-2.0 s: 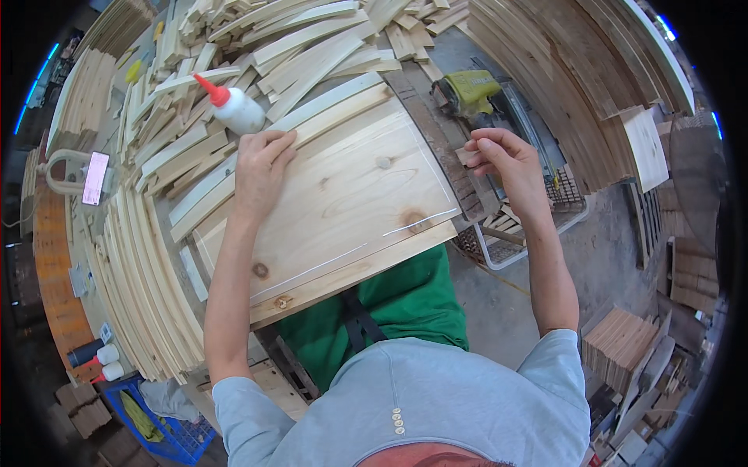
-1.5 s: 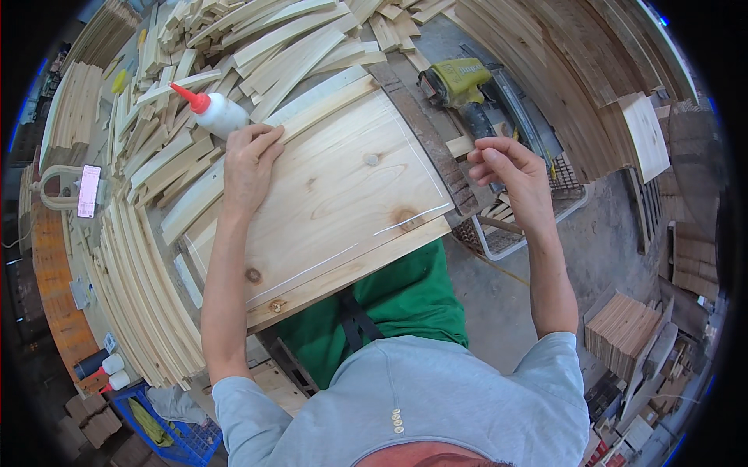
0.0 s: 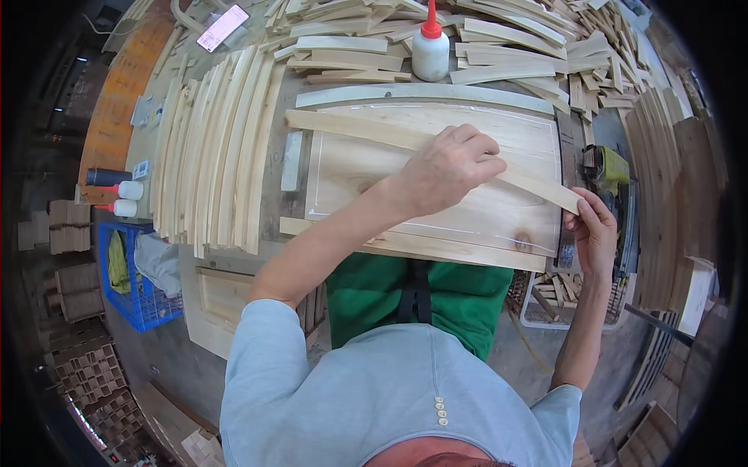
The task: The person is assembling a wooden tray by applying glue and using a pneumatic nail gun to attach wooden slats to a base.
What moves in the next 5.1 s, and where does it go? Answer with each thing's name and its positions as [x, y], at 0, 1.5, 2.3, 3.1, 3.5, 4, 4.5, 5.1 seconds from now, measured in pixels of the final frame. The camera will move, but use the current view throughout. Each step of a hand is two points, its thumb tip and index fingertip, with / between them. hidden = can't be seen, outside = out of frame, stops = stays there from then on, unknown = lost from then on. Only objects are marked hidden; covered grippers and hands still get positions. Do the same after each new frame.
long curved wooden slat: [435, 147] [434, 109] [423, 109] [440, 105] [438, 104] [425, 107] [440, 105] [433, 108]
green pneumatic nail gun: [610, 173] [614, 183] [634, 156] [602, 127] [602, 125] [514, 93] [357, 72] [348, 75]
left hand: [482, 174]/[498, 163] [486, 114]/[491, 113] [476, 116]/[484, 109] [476, 117]/[486, 108] [476, 115]/[485, 105] [294, 121]/[295, 104] [316, 117]/[315, 109] [315, 117]/[314, 108]
right hand: [582, 201]/[573, 189] [618, 203]/[628, 197] [625, 167]/[628, 179] [592, 140]/[598, 145] [595, 136]/[598, 145] [497, 119]/[511, 126] [341, 97]/[362, 98] [335, 101]/[355, 99]

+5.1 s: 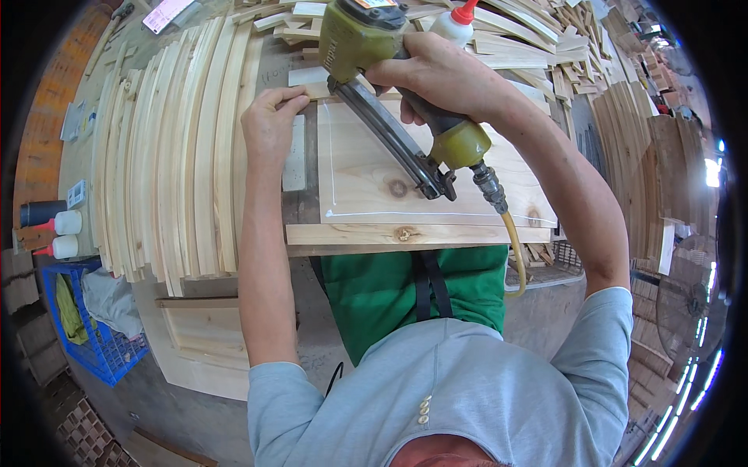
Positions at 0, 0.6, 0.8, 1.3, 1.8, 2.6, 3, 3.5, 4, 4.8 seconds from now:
long curved wooden slat: [430, 91] [422, 88] [422, 88] [408, 85] [393, 82] [429, 85] stops
green pneumatic nail gun: [374, 49] [438, 57] [446, 61] [532, 83] [542, 94] [608, 210] [604, 210] [601, 207] [605, 204] [612, 177]
short wooden slat: [503, 61] [503, 61] [503, 61] [503, 61] [503, 61] [503, 61] [513, 56] [529, 164] [537, 165] [548, 165]
left hand: [303, 99]/[300, 89] [300, 99]/[297, 89] [298, 101]/[296, 91] [293, 99]/[291, 91] [293, 97]/[290, 89] [438, 117]/[443, 107] [491, 65]/[491, 53] [537, 168]/[532, 133] [549, 168]/[535, 140] [541, 216]/[546, 179]
right hand: [374, 78]/[384, 78] [437, 83]/[441, 86] [445, 88]/[449, 92] [531, 103]/[528, 111] [536, 106]/[532, 112] [602, 230]/[597, 230] [598, 227]/[595, 233] [597, 226]/[593, 231] [599, 224]/[595, 230] [607, 199]/[600, 202]

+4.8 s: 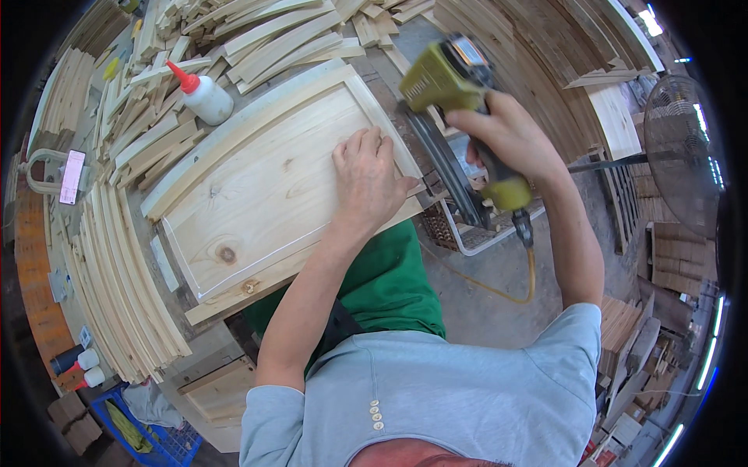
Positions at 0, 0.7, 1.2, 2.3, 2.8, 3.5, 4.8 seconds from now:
green pneumatic nail gun: [450, 86] [419, 80] [472, 148] [484, 156] [489, 156] [491, 157] [477, 149]
short pale wooden slat: [146, 139] [146, 139] [146, 139] [151, 137] [146, 250] [181, 252] [177, 255]
left hand: [411, 183]/[389, 142] [412, 182]/[379, 121] [419, 173]/[382, 118] [144, 146]/[143, 137] [153, 255]/[131, 238] [191, 253]/[170, 239] [292, 288]/[291, 274]
right hand: [454, 118]/[461, 125] [425, 108]/[428, 112] [473, 176]/[484, 179] [481, 182]/[487, 186] [486, 182]/[488, 182] [486, 182]/[489, 183] [473, 181]/[484, 193]

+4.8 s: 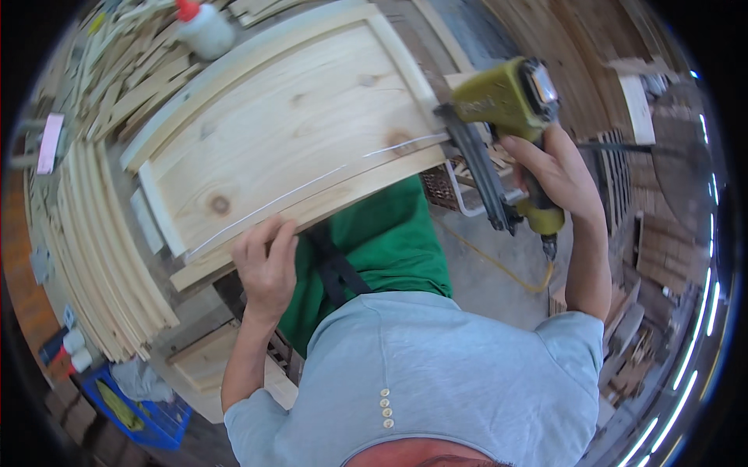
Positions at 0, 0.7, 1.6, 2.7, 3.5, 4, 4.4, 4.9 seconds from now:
green pneumatic nail gun: [512, 107] [513, 115] [506, 108] [505, 105] [501, 103] [521, 126] [512, 124] [504, 117]
long knotted wooden slat: [306, 211] [297, 217] [310, 210] [316, 212] [315, 186] [315, 188] [316, 188] [309, 188]
left hand: [293, 242]/[293, 226] [303, 237]/[290, 218] [322, 228]/[319, 211] [318, 233]/[324, 212] [319, 196]/[328, 177] [320, 198]/[327, 179] [322, 197]/[329, 177] [315, 199]/[321, 179]
right hand: [507, 138]/[513, 153] [515, 137]/[516, 137] [503, 139]/[513, 155] [504, 136]/[511, 147] [503, 137]/[510, 141] [518, 164]/[522, 162] [514, 163]/[521, 167] [508, 158]/[513, 158]

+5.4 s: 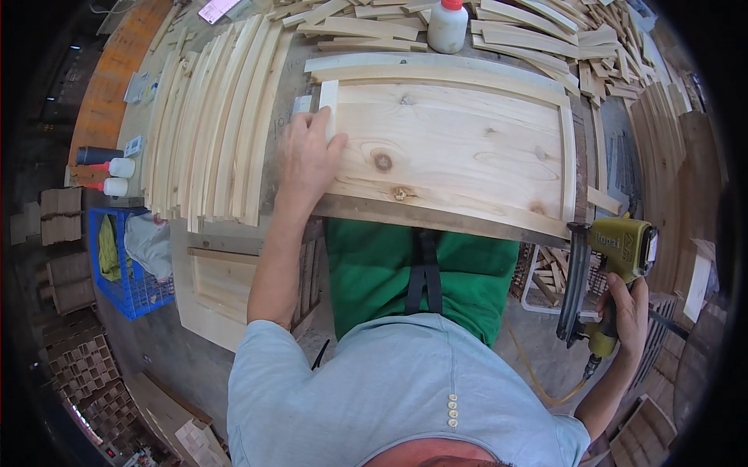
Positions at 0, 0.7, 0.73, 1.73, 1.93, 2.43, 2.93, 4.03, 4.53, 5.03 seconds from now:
green pneumatic nail gun: [622, 252] [644, 202] [641, 197] [628, 190] [629, 192] [631, 182] [474, 64] [330, 97] [321, 130] [414, 136]
left hand: [343, 136]/[330, 111] [415, 206]/[425, 156] [424, 217]/[438, 167] [417, 217]/[424, 169] [351, 150]/[343, 113] [334, 132]/[322, 91] [324, 199]/[327, 160] [327, 194]/[321, 133] stops
right hand: [613, 273]/[614, 275] [635, 225]/[628, 235] [635, 215]/[628, 225] [632, 201]/[622, 221] [633, 201]/[623, 222] [631, 195]/[625, 210] [479, 102]/[494, 107] [352, 129]/[366, 123] [343, 168]/[364, 157] [425, 186]/[441, 177]

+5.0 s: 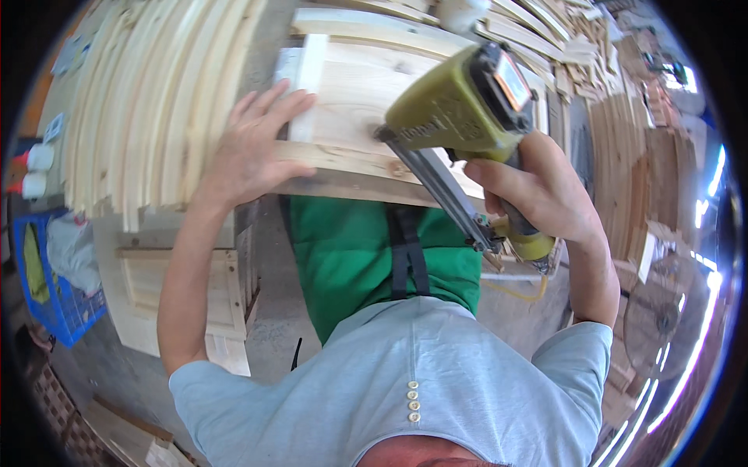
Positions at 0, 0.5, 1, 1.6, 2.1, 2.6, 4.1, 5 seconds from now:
long curved wooden slat: [421, 37] [421, 37] [421, 37] [421, 37] [421, 37] [441, 53] [169, 336] [174, 320]
green pneumatic nail gun: [470, 117] [510, 176] [559, 208] [600, 199] [572, 142] stops
short wooden slat: [542, 114] [542, 114] [542, 114] [542, 114] [542, 114] [560, 145] [257, 315] [238, 298]
short pale wooden slat: [307, 88] [307, 88] [307, 88] [307, 88] [307, 88] [310, 86] [132, 297] [125, 279]
long knotted wooden slat: [400, 168] [400, 168] [400, 168] [400, 168] [400, 168] [403, 175] [186, 253] [180, 246]
wooden tray base panel: [407, 100] [407, 100] [407, 100] [407, 100] [407, 100] [415, 112] [190, 297] [184, 281]
left hand: [304, 167]/[310, 97] [292, 174]/[310, 98] [282, 171]/[299, 96] [278, 171]/[288, 112] [277, 170]/[282, 133] [331, 202]/[331, 172] [202, 338]/[204, 334] [214, 323]/[203, 332]
right hand: [476, 171]/[473, 160] [511, 219]/[510, 206] [550, 240]/[549, 238] [589, 223]/[586, 221] [563, 163]/[579, 157] [527, 165]/[537, 149] [257, 279]/[244, 256] [253, 272]/[233, 247]

